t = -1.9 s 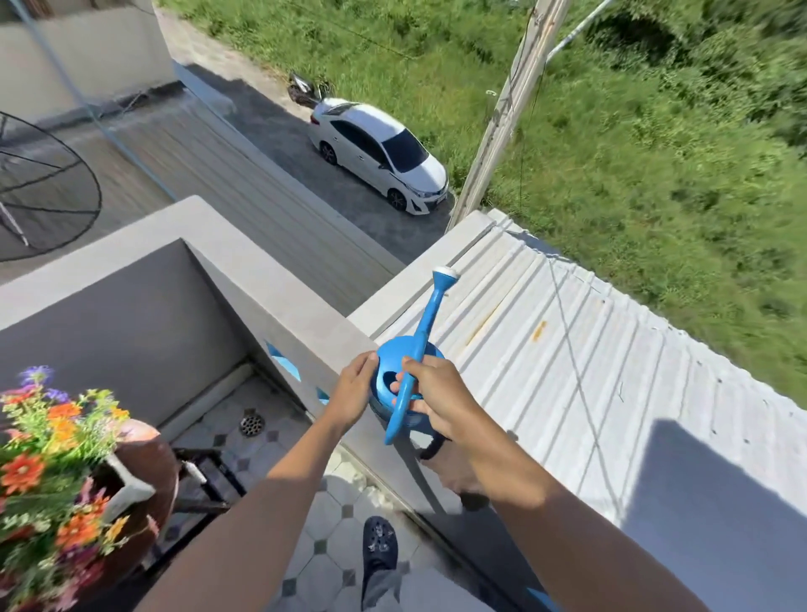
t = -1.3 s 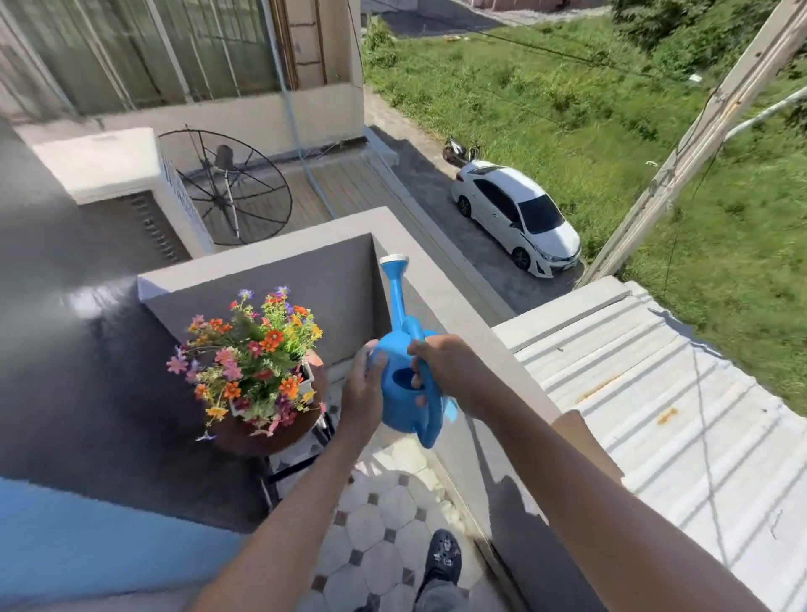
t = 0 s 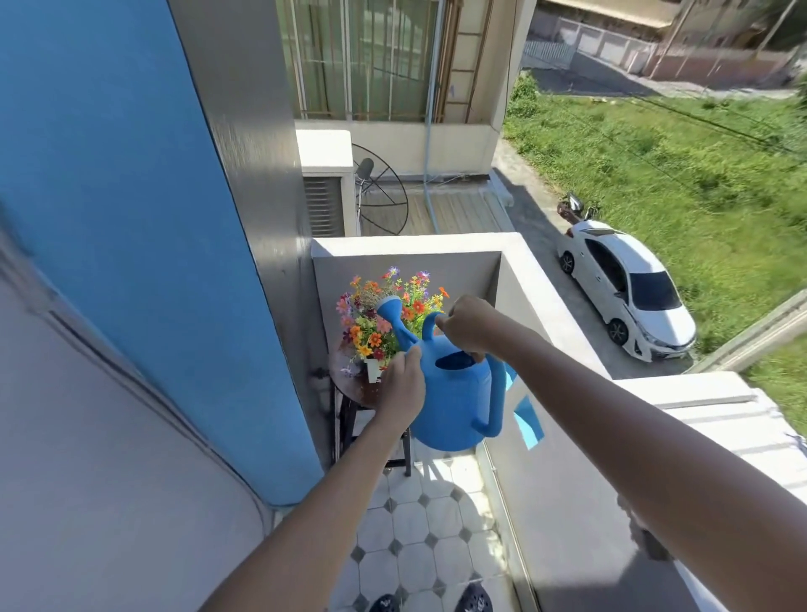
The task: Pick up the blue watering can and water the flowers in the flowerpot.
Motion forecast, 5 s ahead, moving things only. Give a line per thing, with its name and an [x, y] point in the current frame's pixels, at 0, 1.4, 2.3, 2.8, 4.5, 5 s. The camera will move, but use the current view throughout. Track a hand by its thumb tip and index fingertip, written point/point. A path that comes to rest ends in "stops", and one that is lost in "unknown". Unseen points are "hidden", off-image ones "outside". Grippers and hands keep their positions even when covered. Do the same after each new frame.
blue watering can: [454, 394] [475, 366] [450, 379] [451, 416] [475, 428] [476, 425]
left hand: [414, 346]/[425, 368] [444, 318]/[451, 342] [412, 332]/[420, 355] [414, 367]/[421, 392] [438, 372]/[442, 394] [434, 370]/[439, 393]
right hand: [457, 333]/[453, 319] [476, 317]/[473, 297] [442, 302]/[445, 300] [439, 336]/[445, 349] [463, 347]/[470, 360] [459, 344]/[471, 356]

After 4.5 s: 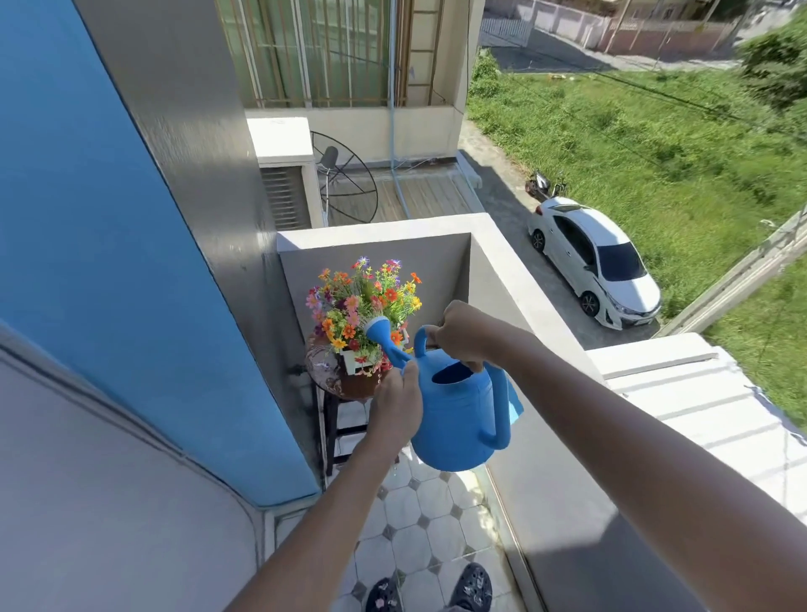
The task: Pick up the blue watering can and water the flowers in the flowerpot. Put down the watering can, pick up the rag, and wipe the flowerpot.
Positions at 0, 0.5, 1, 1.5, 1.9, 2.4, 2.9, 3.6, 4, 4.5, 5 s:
blue watering can: [454, 410] [454, 407] [465, 390] [467, 351] [544, 339] [600, 351] [600, 357] stops
brown rag: [616, 482] [616, 482] [616, 482] [616, 482] [616, 482] [616, 482] [616, 482] [669, 451] [658, 452] [525, 354] [440, 351]
left hand: [412, 358]/[419, 380] [409, 357]/[416, 379] [425, 339]/[428, 361] [448, 308]/[450, 328] [539, 308]/[539, 313] [602, 320]/[599, 335] [599, 326]/[597, 333] [657, 446]/[638, 432] [664, 455]/[649, 455] [507, 352]/[509, 357] [397, 343]/[393, 345]
right hand: [435, 331]/[443, 343] [431, 328]/[444, 340] [443, 310]/[458, 324] [478, 294]/[477, 314] [576, 298]/[569, 307] [629, 322]/[618, 324] [628, 328]/[617, 334] [685, 469]/[687, 464] [662, 481]/[686, 480] [547, 352]/[520, 351] [438, 356]/[441, 350]

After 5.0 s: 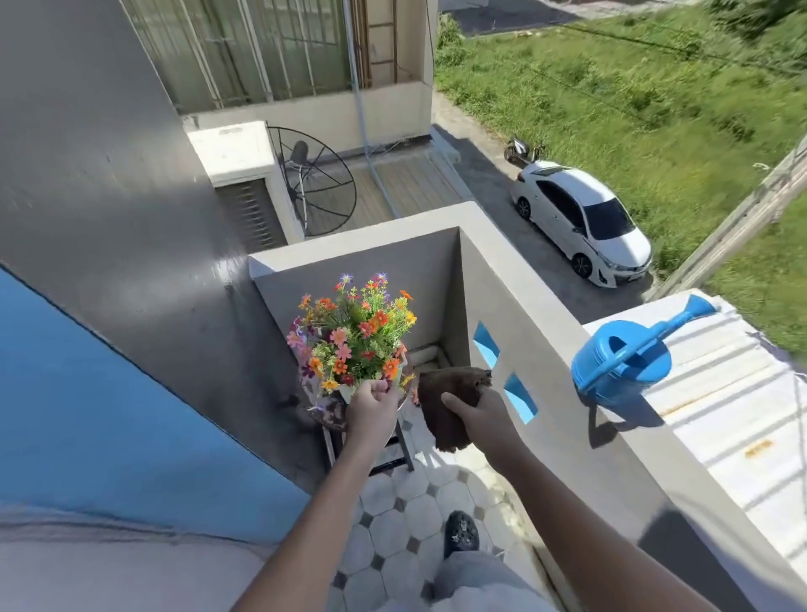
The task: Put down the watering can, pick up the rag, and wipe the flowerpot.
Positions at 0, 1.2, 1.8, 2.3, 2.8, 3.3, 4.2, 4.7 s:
brown rag: [448, 401] [448, 324] [394, 313] [378, 276] [417, 257] [382, 228] [380, 294] [393, 278]
white flowerpot with colorful flowers: [353, 343] [347, 355] [318, 314] [301, 261] [295, 244] [296, 239] [293, 233] [302, 228]
left hand: [396, 386]/[392, 387] [389, 362]/[398, 356] [361, 335]/[370, 336] [345, 300]/[341, 298] [336, 284]/[329, 285] [334, 281]/[328, 283] [326, 283]/[319, 286] [328, 281]/[326, 287]
right hand: [444, 395]/[446, 386] [445, 332]/[446, 326] [391, 317]/[381, 330] [375, 292]/[367, 300] [424, 254]/[418, 265] [378, 224]/[372, 226] [384, 298]/[378, 299] [392, 290]/[386, 278]

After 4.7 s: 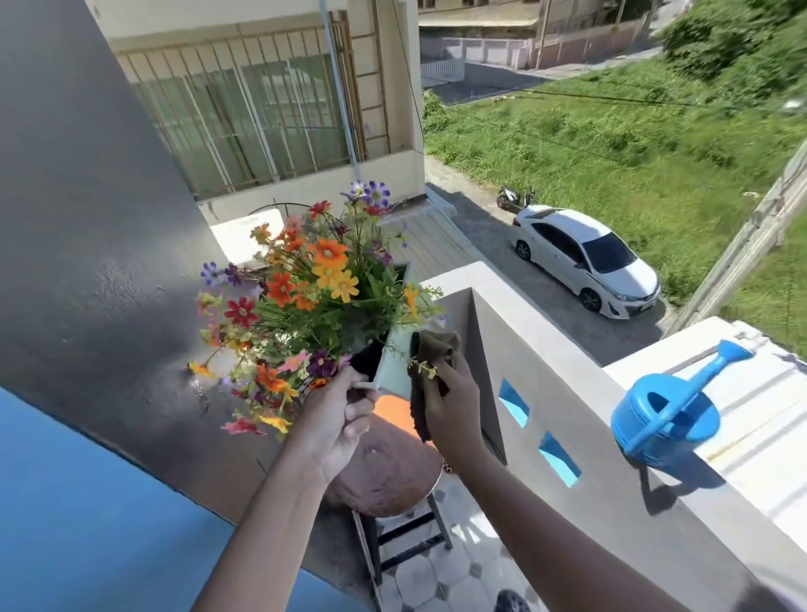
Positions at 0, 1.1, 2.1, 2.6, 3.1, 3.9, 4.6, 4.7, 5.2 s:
brown rag: [429, 366] [394, 386] [430, 371] [498, 307] [539, 333] [514, 343] [519, 289] [511, 291] [499, 342]
white flowerpot with colorful flowers: [330, 318] [325, 324] [342, 318] [406, 294] [446, 309] [457, 271] [441, 281] [437, 279] [426, 281]
left hand: [366, 375]/[365, 384] [357, 378]/[357, 384] [373, 376]/[375, 372] [406, 351]/[412, 352] [405, 355]/[403, 364] [476, 313]/[497, 333] [448, 325]/[473, 347] [448, 324]/[470, 343] [446, 342]/[452, 343]
right hand: [426, 373]/[419, 362] [386, 384]/[381, 389] [424, 370]/[419, 358] [496, 283]/[484, 284] [515, 305]/[519, 303] [505, 308]/[516, 306] [521, 255]/[517, 269] [505, 263]/[495, 271] [496, 329]/[493, 333]

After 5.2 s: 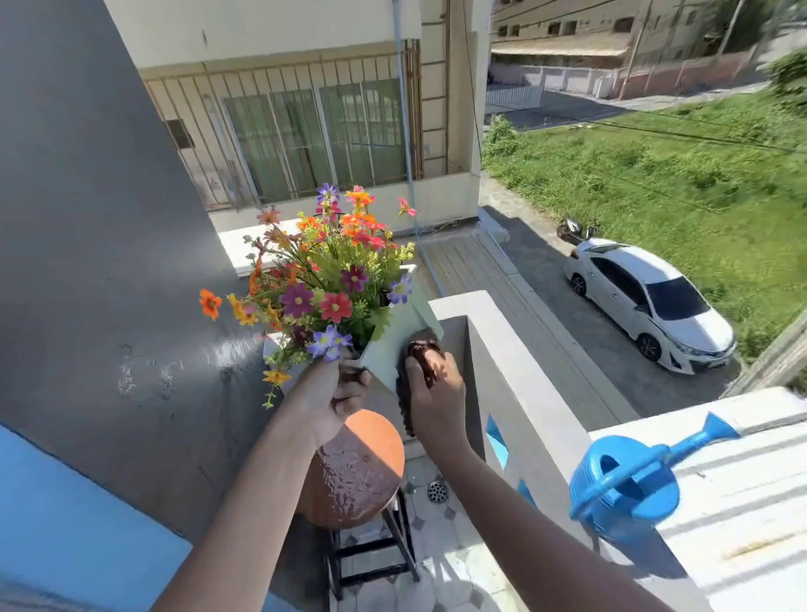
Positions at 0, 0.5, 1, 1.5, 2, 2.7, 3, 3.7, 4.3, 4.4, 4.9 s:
brown rag: [415, 372] [411, 376] [432, 328] [393, 326] [408, 307] [389, 331] [427, 285] [444, 297] [442, 350] [444, 352] [422, 357]
white flowerpot with colorful flowers: [338, 303] [341, 303] [332, 305] [319, 290] [327, 290] [317, 274] [339, 279] [347, 271] [364, 294] [367, 293] [395, 278]
left hand: [354, 365]/[350, 365] [351, 361]/[353, 367] [353, 366]/[362, 369] [340, 347]/[347, 350] [356, 354]/[357, 357] [349, 342]/[349, 345] [351, 344]/[357, 348] [331, 340]/[331, 340] [296, 340]/[305, 344] [304, 339]/[308, 346] [360, 319]/[375, 340]
right hand: [412, 359]/[413, 363] [412, 362]/[412, 362] [436, 309]/[431, 317] [379, 334]/[382, 314] [394, 285]/[411, 275] [393, 325]/[390, 302] [435, 270]/[435, 254] [450, 268]/[447, 280] [430, 305]/[432, 302] [435, 312]/[441, 309] [437, 322]/[439, 313]

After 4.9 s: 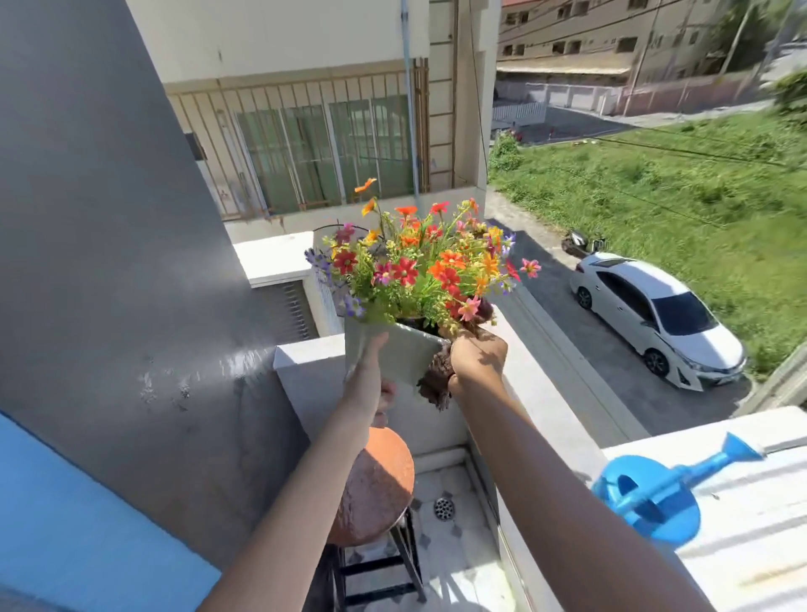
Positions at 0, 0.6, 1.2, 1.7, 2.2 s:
brown rag: [439, 372] [411, 359] [435, 303] [413, 331] [438, 322]
white flowerpot with colorful flowers: [414, 293] [364, 308] [354, 312] [337, 300] [344, 313]
left hand: [379, 333]/[392, 354] [373, 355]/[389, 378] [363, 372]/[366, 384] [365, 365]/[357, 374] [368, 373]/[361, 380]
right hand: [455, 337]/[457, 328] [394, 347]/[401, 361] [427, 299]/[422, 292] [419, 339]/[416, 313] [440, 324]/[431, 320]

